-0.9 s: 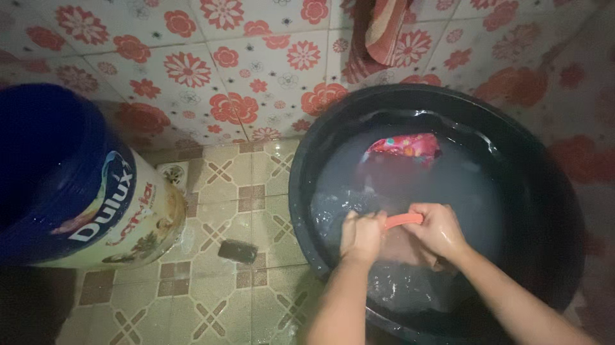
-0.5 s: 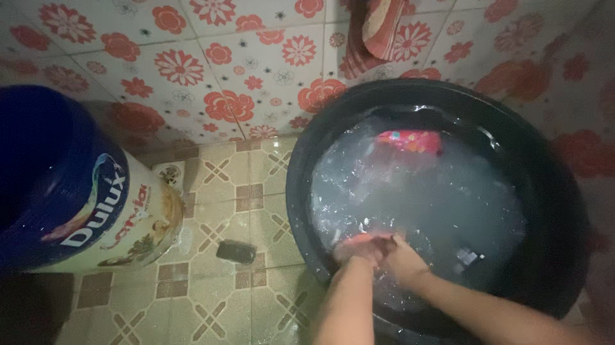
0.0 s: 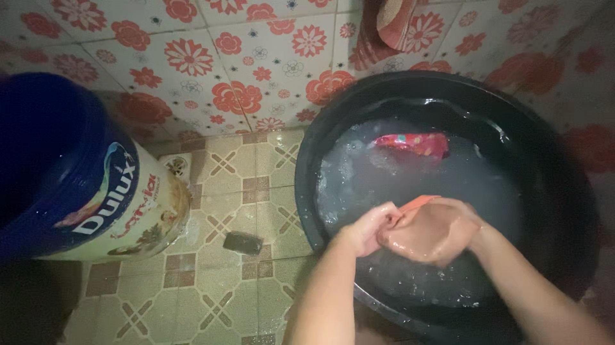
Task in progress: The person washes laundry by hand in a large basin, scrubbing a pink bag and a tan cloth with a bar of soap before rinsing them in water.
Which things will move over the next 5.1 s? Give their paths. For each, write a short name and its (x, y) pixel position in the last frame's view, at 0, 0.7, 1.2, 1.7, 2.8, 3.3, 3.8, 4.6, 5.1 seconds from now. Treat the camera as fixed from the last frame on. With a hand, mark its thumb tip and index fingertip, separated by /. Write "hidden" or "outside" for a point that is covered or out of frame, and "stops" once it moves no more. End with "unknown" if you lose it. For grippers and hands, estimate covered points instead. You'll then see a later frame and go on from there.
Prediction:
tan and orange cloth pouch: (430, 231) (422, 194) (387, 224) (378, 221) (390, 229) (406, 196) (384, 230) (382, 208) hidden
left hand: (401, 211)/(405, 221) (392, 192)/(407, 188) (365, 214)/(373, 217) (376, 218)/(362, 212) (382, 229)/(372, 227) (368, 204)/(360, 190) (371, 238)/(359, 231) (375, 218)/(354, 199) (306, 260)/(293, 224)
right hand: (407, 216)/(405, 209) (445, 189)/(437, 186) (396, 224)/(399, 210) (383, 241)/(382, 209) (401, 224)/(400, 217) (419, 206)/(423, 182) (399, 240)/(392, 222) (400, 211)/(400, 193) (333, 200)/(332, 192)

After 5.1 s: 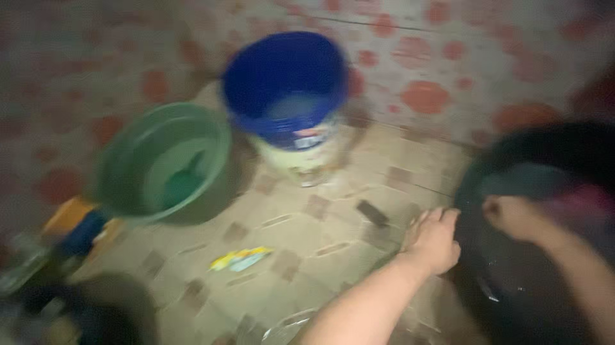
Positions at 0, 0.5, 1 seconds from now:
left hand: (453, 249)/(453, 214) (132, 305)/(119, 284) outside
right hand: (483, 219)/(483, 212) (148, 291)/(137, 269) outside

